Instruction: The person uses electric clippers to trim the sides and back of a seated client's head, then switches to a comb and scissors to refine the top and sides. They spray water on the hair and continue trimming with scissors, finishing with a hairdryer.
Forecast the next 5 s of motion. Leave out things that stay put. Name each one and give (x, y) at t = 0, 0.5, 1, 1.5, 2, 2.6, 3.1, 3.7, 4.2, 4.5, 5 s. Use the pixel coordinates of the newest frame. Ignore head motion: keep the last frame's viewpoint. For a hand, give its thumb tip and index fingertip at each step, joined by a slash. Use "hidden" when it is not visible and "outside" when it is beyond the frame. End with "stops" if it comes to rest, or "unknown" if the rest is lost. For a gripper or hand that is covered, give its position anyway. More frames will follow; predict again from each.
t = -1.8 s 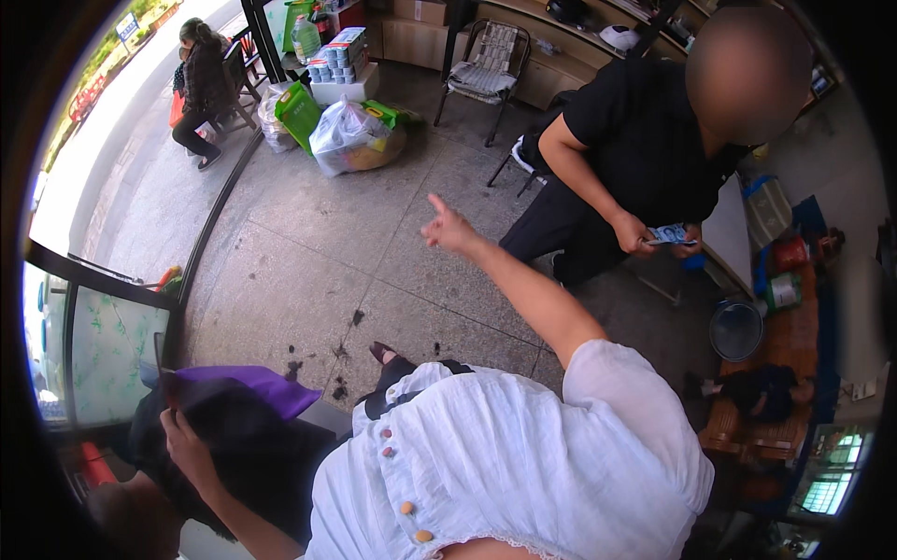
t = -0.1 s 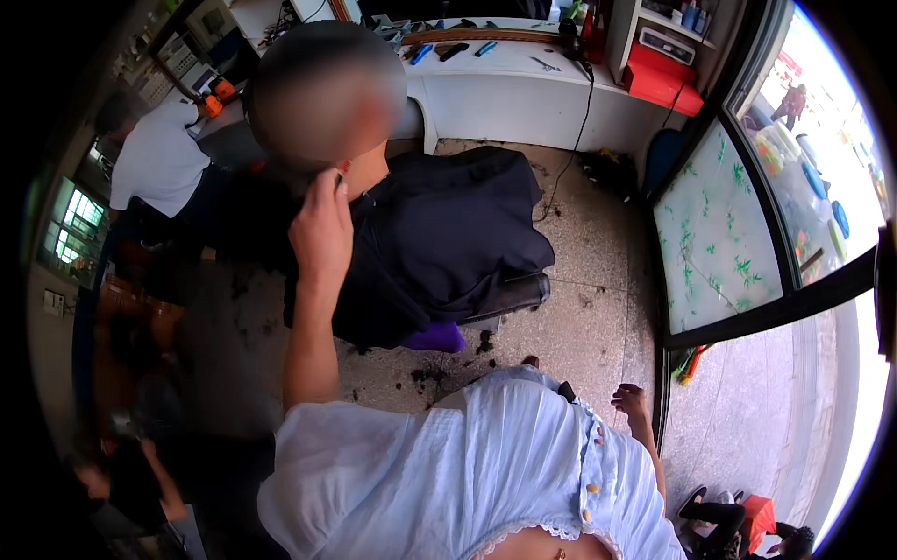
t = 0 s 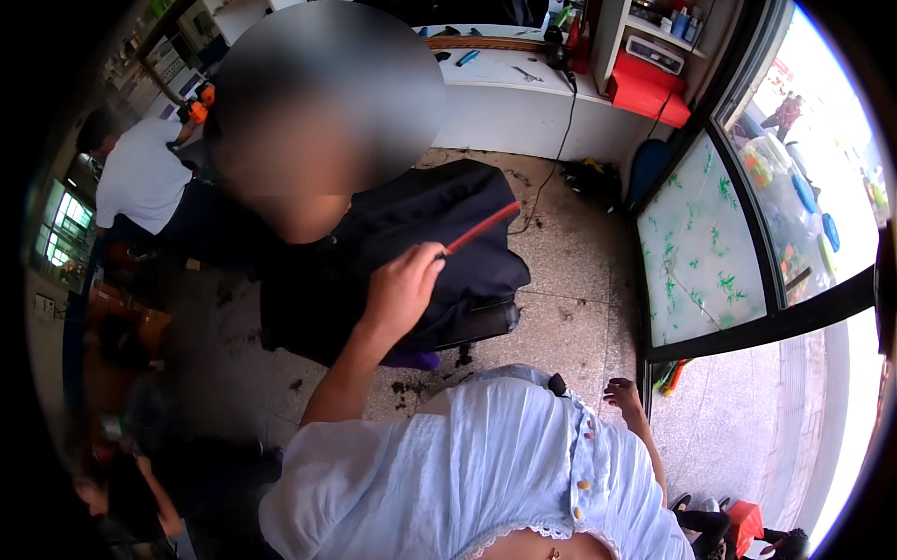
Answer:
red comb with black handle: (479, 228) (577, 171) (536, 150) (498, 124) (523, 174) (548, 263) (627, 438) (509, 480) (447, 419) (439, 419) (402, 469)
black hair dryer: (555, 46) (555, 46) (555, 46) (555, 46) (558, 54) (564, 18) (451, 13) (558, 325) (619, 270) (699, 331) (508, 408)
left hand: (438, 255)/(436, 243) (557, 191)/(554, 185) (534, 169)/(529, 166) (507, 141)/(501, 142) (549, 185)/(543, 192) (581, 276)/(576, 286) (654, 426)/(652, 430) (550, 486)/(543, 490) (466, 449)/(459, 448) (451, 450)/(444, 449) (422, 499)/(415, 495)
right hand: (609, 385)/(609, 381) (641, 357)/(649, 346) (612, 168)/(609, 168) (567, 91)/(572, 87) (536, 86)/(542, 84) (535, 15)/(526, 13) (481, 64)/(463, 55) (541, 306)/(528, 305) (636, 266)/(635, 260) (724, 327)/(727, 320) (567, 244)/(555, 220)

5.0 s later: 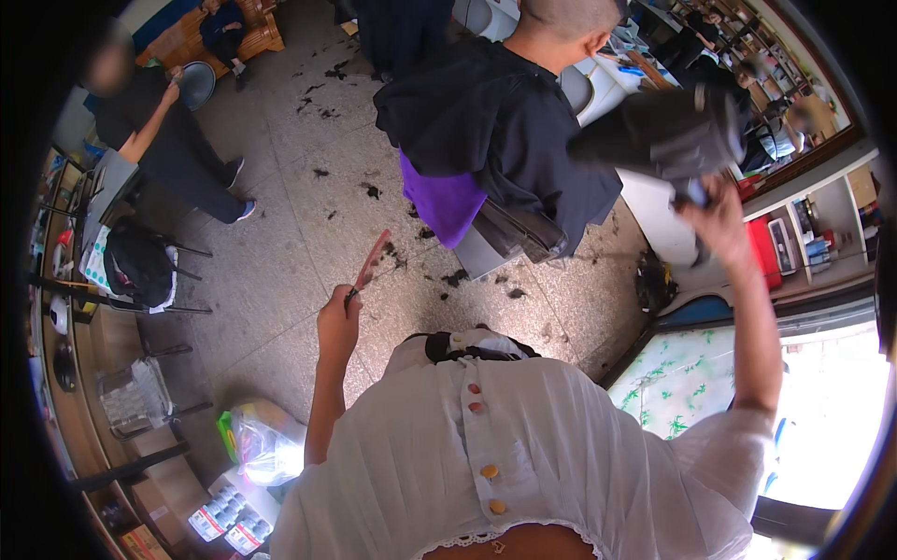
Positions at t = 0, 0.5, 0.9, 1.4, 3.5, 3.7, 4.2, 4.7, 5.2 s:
red comb with black handle: (370, 263) (320, 357) (167, 424) (262, 393) (545, 305) (628, 292) (665, 291) (661, 214) (631, 190)
black hair dryer: (666, 136) (501, 23) (510, 4) (504, 23) (742, 229) (753, 294) (762, 273) (768, 186) (741, 169)
left hand: (354, 302)/(353, 293) (321, 382)/(318, 380) (178, 431)/(181, 435) (260, 396)/(264, 400) (529, 310)/(519, 309) (614, 292)/(610, 287) (652, 283)/(652, 280) (650, 215)/(646, 212) (629, 199)/(627, 198)
right hand: (673, 203)/(675, 188) (555, 39)/(577, 38) (564, 28)/(577, 24) (554, 62)/(576, 52) (696, 278)/(697, 276) (737, 338)/(725, 323) (733, 322)/(737, 316) (728, 219)/(731, 221) (706, 189)/(708, 195)

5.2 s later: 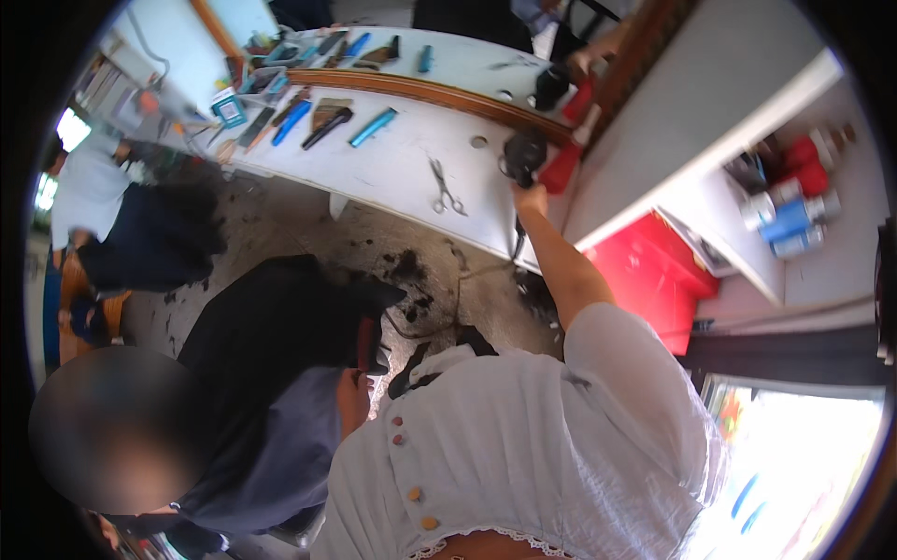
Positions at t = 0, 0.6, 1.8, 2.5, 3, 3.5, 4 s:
red comb with black handle: (366, 346) (367, 339) outside outside (120, 515) (121, 430) (94, 480)
black hair dryer: (524, 154) (453, 204) stops
red spray bottle: (561, 168) (558, 169) outside (166, 491) (113, 399) (119, 427) (116, 431)
left hand: (364, 371)/(365, 368) (372, 364)/(368, 365) outside outside (142, 527)/(132, 521) (146, 460)/(126, 443) (106, 493)/(95, 479)
right hand: (517, 184)/(531, 184) (576, 119)/(591, 117) outside (114, 504)/(121, 495) (76, 437)/(87, 422) (79, 451)/(91, 441) unknown

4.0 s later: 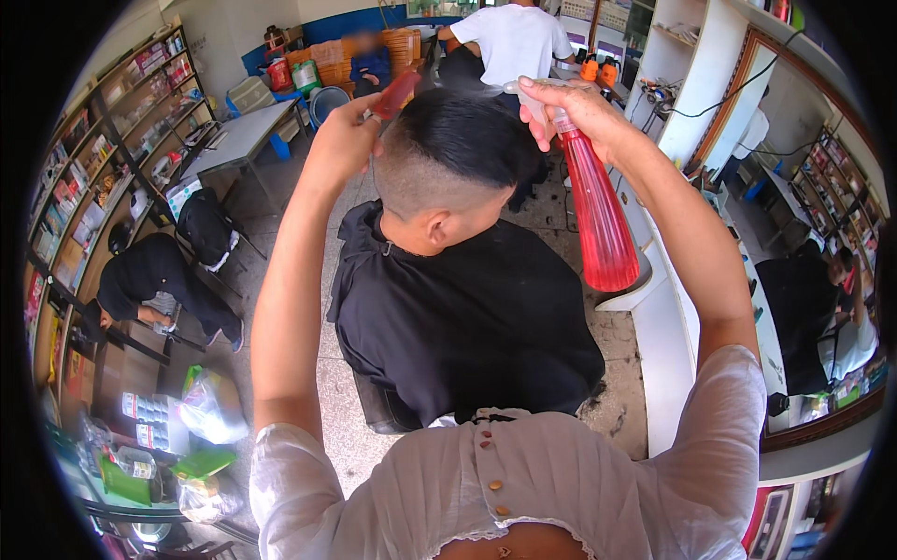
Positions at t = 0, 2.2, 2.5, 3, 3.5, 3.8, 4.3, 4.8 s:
red comb with black handle: (394, 98) (498, 169) (487, 161) (465, 183) (455, 108) (436, 91) (458, 198) (474, 130)
red spray bottle: (594, 203) (611, 228) (601, 237) (578, 243) (572, 249) (552, 250) (569, 255) (584, 257)
left hand: (380, 120)/(384, 98) (473, 186)/(486, 163) (459, 179)/(468, 157) (421, 205)/(433, 179) (408, 136)/(410, 112) (384, 126)/(383, 105) (396, 200)/(413, 175) (425, 127)/(431, 107)
right hand: (521, 81)/(526, 114) (553, 139)/(548, 163) (538, 154)/(524, 169) (524, 155)/(508, 171) (521, 160)/(501, 161) (495, 160)/(481, 167) (552, 167)/(528, 170) (572, 173)/(549, 169)

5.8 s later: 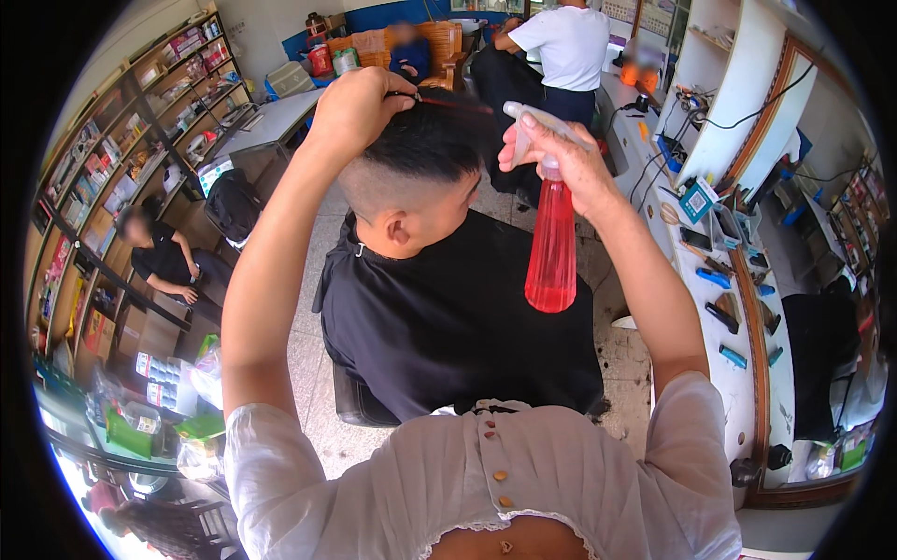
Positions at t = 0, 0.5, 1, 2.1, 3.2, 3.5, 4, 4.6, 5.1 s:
red comb with black handle: (448, 104) (550, 174) (536, 146) hidden (523, 161) (565, 165) (506, 179) (589, 329) (561, 401)
red spray bottle: (552, 234) (589, 163) (588, 163) (595, 196) (593, 164) (632, 198) (668, 308) (649, 472) (757, 457)
left hand: (404, 103)/(405, 94) (512, 188)/(515, 183) (508, 167)/(503, 160) (477, 189)/(478, 176) (495, 188)/(493, 182) (510, 191)/(509, 182) (472, 197)/(474, 166) (554, 318)/(570, 312) (537, 406)/(536, 413)
right hand: (524, 118)/(507, 131) (487, 56)/(496, 87) (514, 67)/(515, 95) (533, 130)/(524, 154) (504, 80)/(497, 104) (630, 100)/(593, 110) (689, 220)/(654, 222) (676, 420)/(669, 404) (784, 434)/(786, 434)

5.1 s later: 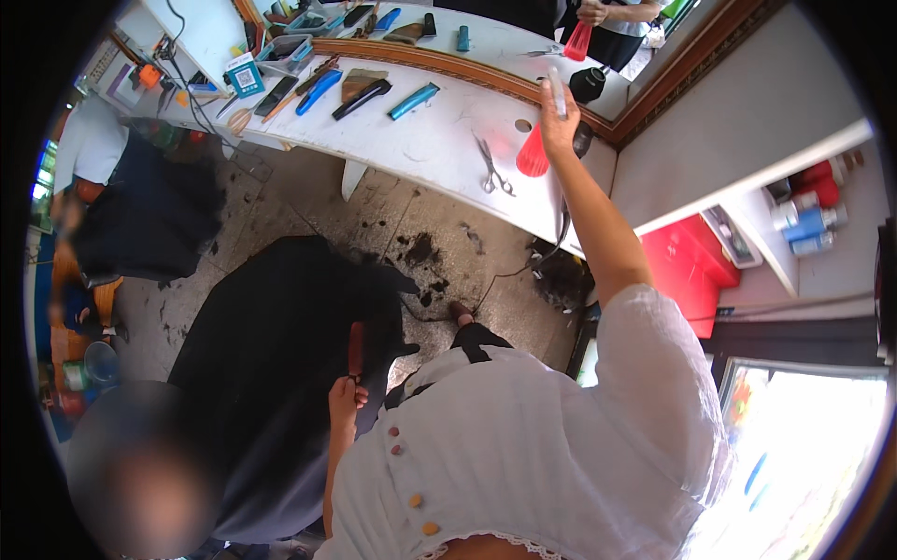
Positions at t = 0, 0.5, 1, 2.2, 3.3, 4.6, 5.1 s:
red comb with black handle: (356, 350) (367, 315) (378, 319) outside (165, 486) (122, 403) (157, 431)
red spray bottle: (540, 140) (503, 87) stops
silver scissors: (492, 168) (492, 168) (489, 157) outside outside outside outside
black barber chair: (325, 512) (325, 512) (325, 512) (325, 512) (258, 532) (233, 525) (233, 525)
left hand: (352, 380)/(360, 381) (364, 344)/(371, 345) (387, 355)/(390, 353) outside (177, 485)/(166, 474) (147, 424)/(149, 413) (175, 449)/(180, 442)
right hand: (540, 82)/(548, 75) (495, 57)/(509, 48) (502, 168)/(505, 164) (310, 538)/(299, 544) (338, 544)/(332, 528) (301, 544)/(308, 527) (288, 526)/(290, 509)

